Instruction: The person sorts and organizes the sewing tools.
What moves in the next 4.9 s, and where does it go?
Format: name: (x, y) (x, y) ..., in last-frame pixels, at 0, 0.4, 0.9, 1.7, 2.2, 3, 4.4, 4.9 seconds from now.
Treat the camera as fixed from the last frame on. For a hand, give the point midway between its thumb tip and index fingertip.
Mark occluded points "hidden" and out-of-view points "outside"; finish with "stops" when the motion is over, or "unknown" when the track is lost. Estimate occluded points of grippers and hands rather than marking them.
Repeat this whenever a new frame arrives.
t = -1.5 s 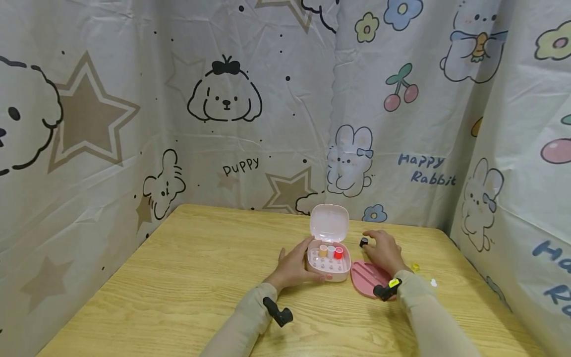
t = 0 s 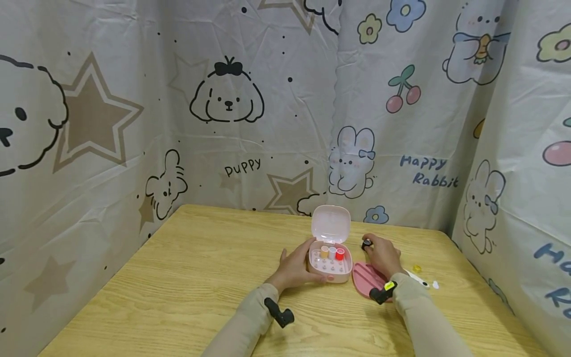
black thread spool: (367, 243) (367, 243) (368, 242) (368, 240) (364, 239) (355, 237) (319, 244) (318, 246)
right hand: (361, 241) (361, 241) (364, 240) (362, 237) (359, 235) (351, 234) (316, 242) (315, 245)

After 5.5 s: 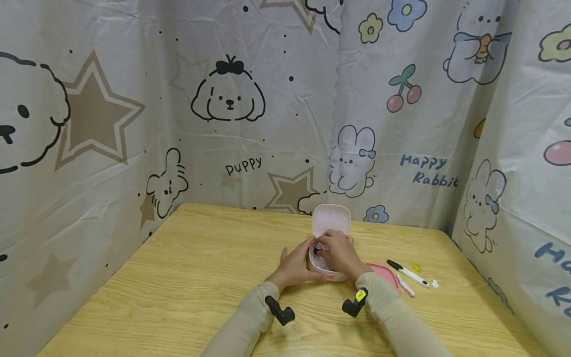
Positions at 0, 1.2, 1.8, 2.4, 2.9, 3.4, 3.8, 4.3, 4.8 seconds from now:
right hand: (314, 246) (313, 246) (314, 247) (313, 247) (313, 247) (314, 246) (316, 245) (329, 244) (338, 244)

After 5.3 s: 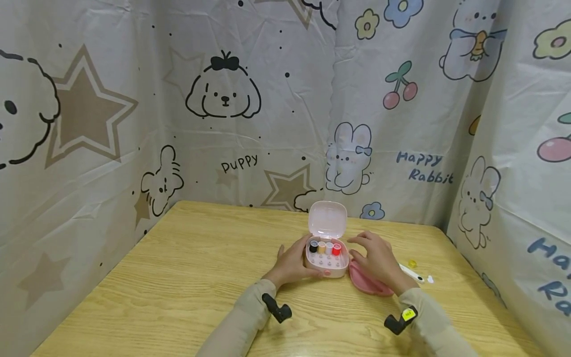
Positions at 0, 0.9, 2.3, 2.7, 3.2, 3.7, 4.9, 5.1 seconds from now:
pink divider tray: (367, 280) (367, 280) (373, 278) (375, 272) (373, 265) (353, 259) (329, 252) (328, 251)
right hand: (347, 246) (360, 265) (362, 269) (365, 264) (362, 259) (344, 253) (324, 246) (323, 246)

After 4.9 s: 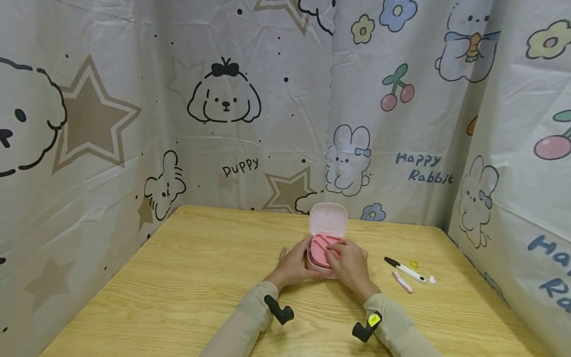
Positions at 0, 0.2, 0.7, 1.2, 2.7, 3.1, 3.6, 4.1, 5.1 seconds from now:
right hand: (325, 247) (324, 247) (323, 248) (321, 250) (321, 252) (322, 250) (341, 246) (364, 252) (390, 268)

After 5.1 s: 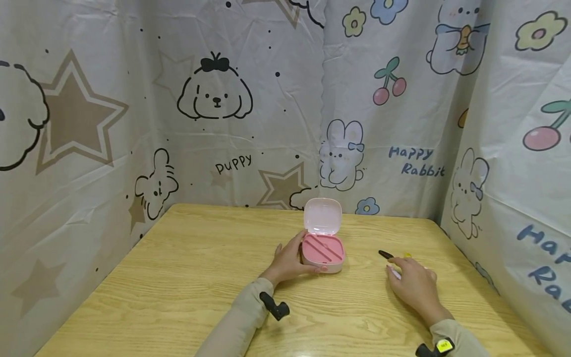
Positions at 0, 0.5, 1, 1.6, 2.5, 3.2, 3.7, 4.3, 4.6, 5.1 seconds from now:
small pink and white seam ripper: (396, 274) (396, 273) (396, 274) (395, 271) (380, 264) (365, 259) (351, 255) (346, 248) (335, 246) (318, 247)
right hand: (384, 262) (385, 269) (383, 268) (382, 265) (371, 259) (355, 254) (343, 250) (338, 244) (327, 243) (312, 244)

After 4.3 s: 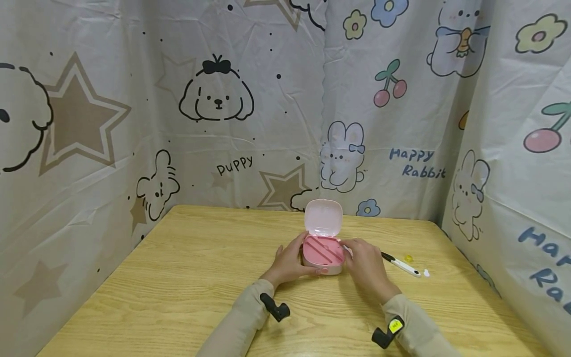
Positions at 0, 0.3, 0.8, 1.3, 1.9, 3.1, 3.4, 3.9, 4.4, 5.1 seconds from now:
small pink and white seam ripper: (347, 249) (336, 247) (318, 248) (315, 249) (312, 247) (313, 248) stops
right hand: (339, 245) (328, 244) (313, 245) (310, 247) (312, 250) (312, 249) (312, 245) (320, 242) (337, 236) (372, 225)

